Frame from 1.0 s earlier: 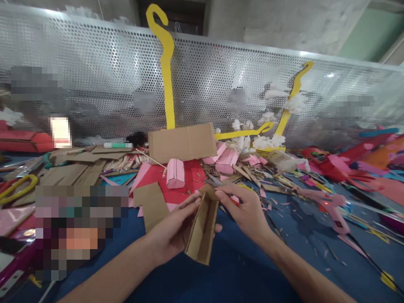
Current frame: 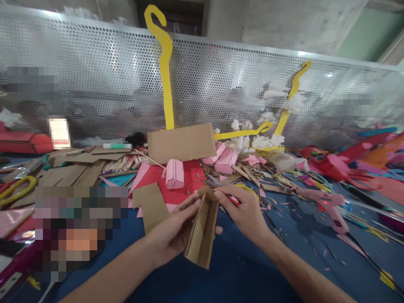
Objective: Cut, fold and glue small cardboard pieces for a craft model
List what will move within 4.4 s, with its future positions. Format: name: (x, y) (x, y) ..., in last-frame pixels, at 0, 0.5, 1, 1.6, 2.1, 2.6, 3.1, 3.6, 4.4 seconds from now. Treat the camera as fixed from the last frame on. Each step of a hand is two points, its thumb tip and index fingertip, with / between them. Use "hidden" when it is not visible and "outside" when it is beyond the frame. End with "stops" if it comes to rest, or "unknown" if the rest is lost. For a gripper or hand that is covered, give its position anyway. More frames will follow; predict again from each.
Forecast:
folded brown cardboard trough: (202, 231) (202, 231) (199, 219) (195, 219) (188, 214) hidden hidden hidden hidden
small flat cardboard piece: (210, 192) (210, 191) (204, 185) (201, 188) (202, 191) (200, 192) (201, 192) (195, 186) (192, 188)
left hand: (203, 201)/(207, 194) (202, 201)/(204, 194) (195, 194)/(196, 191) (196, 199)/(198, 190) (195, 203)/(199, 193) (193, 205)/(197, 193) (195, 205)/(197, 187) (193, 199)/(192, 184) (185, 189)/(189, 186)
right hand: (217, 192)/(211, 195) (217, 192)/(211, 195) (222, 185)/(215, 183) (220, 188)/(215, 190) (227, 182)/(222, 183) (211, 208)/(205, 200) (216, 203)/(210, 202) (239, 176)/(233, 175) (240, 178)/(238, 180)

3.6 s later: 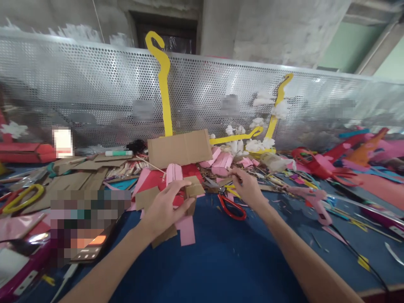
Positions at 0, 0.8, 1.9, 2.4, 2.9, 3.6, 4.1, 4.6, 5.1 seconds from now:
small flat cardboard piece: (194, 187) (191, 188) (206, 213) (196, 215) (193, 213) (197, 215) stops
slim metal craft knife: hidden hidden (233, 183) (224, 191) (223, 191) (222, 191) (222, 191) (221, 190) (225, 185)
left hand: (192, 199)/(191, 185) (184, 189)/(188, 187) (205, 210)/(204, 202) (210, 213)/(212, 204) (207, 210)/(208, 212) (203, 205)/(203, 212) (202, 204)/(202, 211) (199, 205)/(200, 211) (214, 230)/(212, 238)
right hand: (234, 177)/(228, 177) (235, 180)/(233, 181) (239, 174)/(236, 170) (234, 183)/(231, 182) (230, 185)/(227, 184) (231, 183)/(228, 182) (229, 182)/(227, 182) (226, 183)/(225, 184) (232, 178)/(232, 180)

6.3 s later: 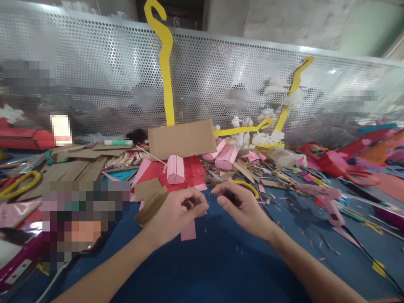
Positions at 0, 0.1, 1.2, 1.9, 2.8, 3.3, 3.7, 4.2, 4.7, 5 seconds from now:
small flat cardboard piece: (199, 209) (199, 209) (199, 209) (198, 205) (188, 188) (198, 184) (198, 186) (200, 187) stops
slim metal craft knife: (227, 194) (226, 198) (232, 204) hidden (235, 182) (239, 187) (238, 187) (238, 188) (237, 189) (236, 190)
left hand: (208, 205)/(206, 209) (209, 206)/(207, 210) (204, 200)/(206, 207) (198, 211)/(196, 189) (181, 190)/(188, 181) (199, 188)/(198, 180) (199, 192)/(206, 191) (200, 191)/(209, 190) (197, 190)/(200, 200) (198, 190)/(202, 199)
right hand: (217, 197)/(214, 195) (213, 203)/(211, 199) (219, 197)/(234, 211) (253, 167)/(248, 158) (226, 181)/(225, 180) (229, 183)/(228, 184) (230, 186)/(228, 185) (229, 185)/(229, 188) (227, 186)/(227, 191) (224, 188)/(225, 194)

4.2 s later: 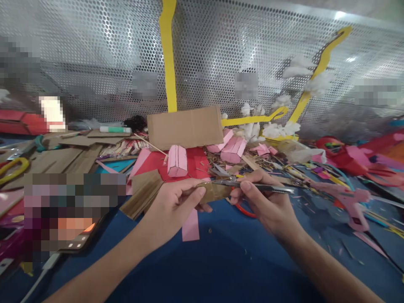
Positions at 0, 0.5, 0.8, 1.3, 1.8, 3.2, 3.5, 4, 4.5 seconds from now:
small flat cardboard piece: (213, 192) (212, 194) (212, 195) (212, 199) (212, 200) (209, 196) (209, 198) (209, 201) (210, 201)
slim metal craft knife: (254, 187) (252, 188) (250, 189) (247, 190) (246, 190) (242, 190) (242, 192) (241, 194) (241, 195)
left hand: (207, 188)/(217, 188) (203, 187)/(206, 198) (204, 187)/(208, 197) (204, 189)/(208, 201) (204, 189)/(207, 201) (200, 186)/(204, 197) (201, 186)/(203, 200) (201, 188)/(203, 204) (201, 188)/(201, 205)
right hand: (243, 183)/(242, 186) (239, 184)/(239, 190) (236, 186)/(236, 193) (233, 188)/(235, 195) (233, 187)/(235, 193) (228, 187)/(229, 195) (228, 189)/(229, 197) (227, 191)/(231, 201) (225, 192)/(229, 201)

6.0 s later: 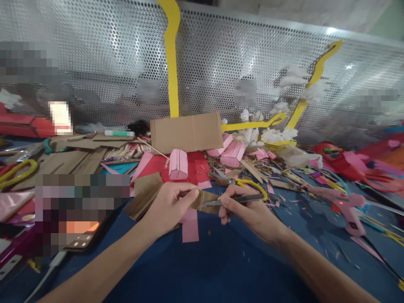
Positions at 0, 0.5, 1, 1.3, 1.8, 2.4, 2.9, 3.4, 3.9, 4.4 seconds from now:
small flat cardboard piece: (206, 202) (190, 171) (203, 181) (211, 190) (213, 196) (203, 210) (202, 209) (203, 208) (202, 199) (198, 190)
slim metal craft knife: (235, 200) (234, 197) (217, 218) stops
small clear scrap of dried glue: hidden (185, 171) (201, 185) (202, 192) (202, 205) (202, 222) (205, 221) (208, 219) (211, 218) (221, 192)
left hand: (201, 190)/(198, 207) (180, 166)/(183, 170) (202, 187)/(194, 190) (211, 201)/(203, 204) (215, 197)/(215, 186) (206, 194)/(198, 212) (206, 190)/(197, 213) (208, 192)/(201, 213) (200, 182)/(196, 202) (195, 179)/(196, 185)
right hand: (222, 197)/(226, 208) (218, 196)/(217, 199) (225, 193)/(218, 185) (219, 196)/(215, 196) (221, 198)/(221, 206) (216, 209)/(210, 216) (217, 218)/(210, 221) (207, 214)/(205, 217) (226, 228)/(209, 233) (227, 190)/(225, 193)

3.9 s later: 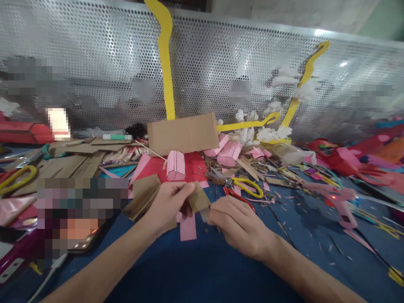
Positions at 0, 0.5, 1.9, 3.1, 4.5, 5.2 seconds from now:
small flat cardboard piece: (198, 199) (195, 190) (187, 199) (187, 200) (186, 201) hidden
small clear scrap of dried glue: (206, 215) (216, 191) (205, 196) (210, 199) (204, 195) (201, 201)
left hand: (196, 182)/(192, 202) (191, 179)/(192, 185) (203, 197)/(202, 199) (206, 197)/(209, 197) (203, 194)/(204, 201) (205, 194)/(199, 208)
right hand: (220, 225)/(204, 230) (222, 188)/(220, 192) (213, 207)/(203, 205) (213, 199)/(213, 204) (222, 186)/(218, 181) (209, 209)/(201, 207)

